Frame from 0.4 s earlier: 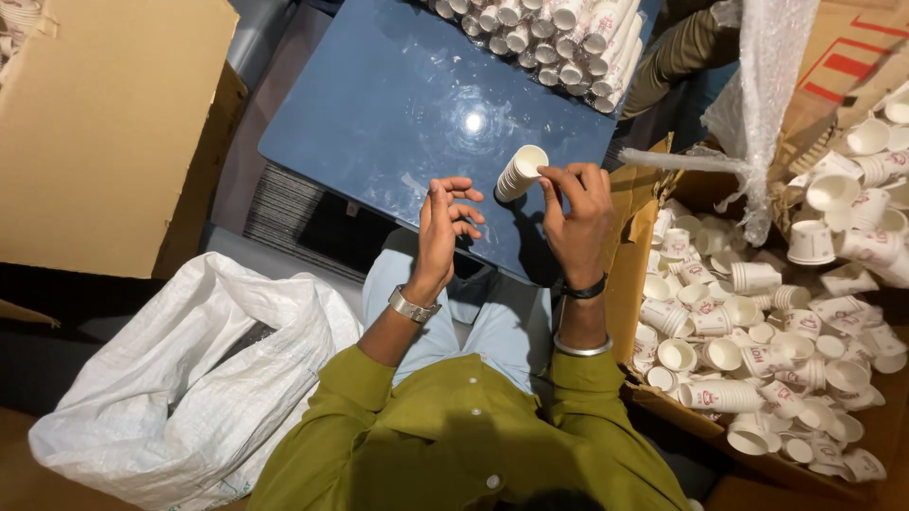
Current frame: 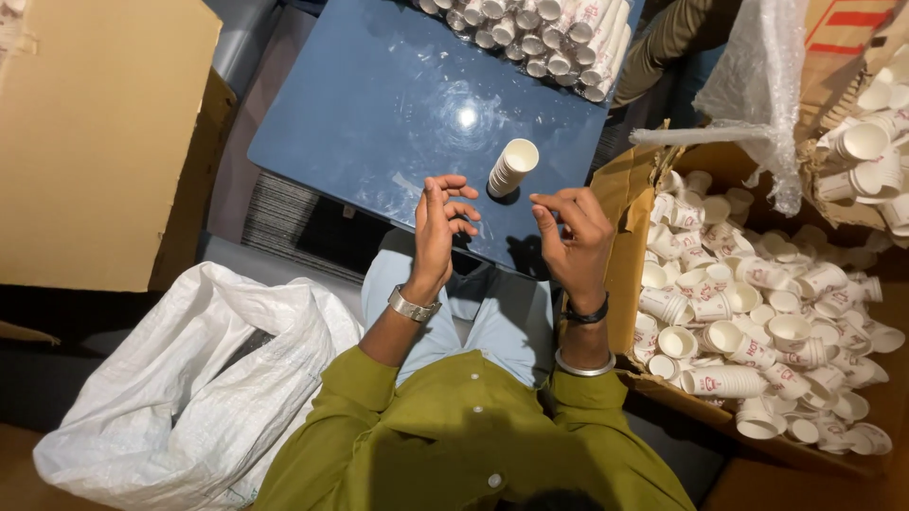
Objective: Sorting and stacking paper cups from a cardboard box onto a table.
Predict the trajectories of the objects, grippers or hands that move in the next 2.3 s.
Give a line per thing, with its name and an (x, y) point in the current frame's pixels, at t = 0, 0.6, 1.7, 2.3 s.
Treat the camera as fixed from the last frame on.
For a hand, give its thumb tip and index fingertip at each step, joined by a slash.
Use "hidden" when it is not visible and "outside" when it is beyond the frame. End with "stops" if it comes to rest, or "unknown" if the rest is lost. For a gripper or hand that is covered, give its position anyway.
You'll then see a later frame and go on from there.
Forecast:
left hand: (428, 182)/(462, 183) (423, 182)/(456, 186) (427, 194)/(439, 198) (430, 195)/(442, 200)
right hand: (534, 204)/(535, 194) (547, 236)/(548, 227) (681, 287)/(705, 270) (640, 292)/(673, 287)

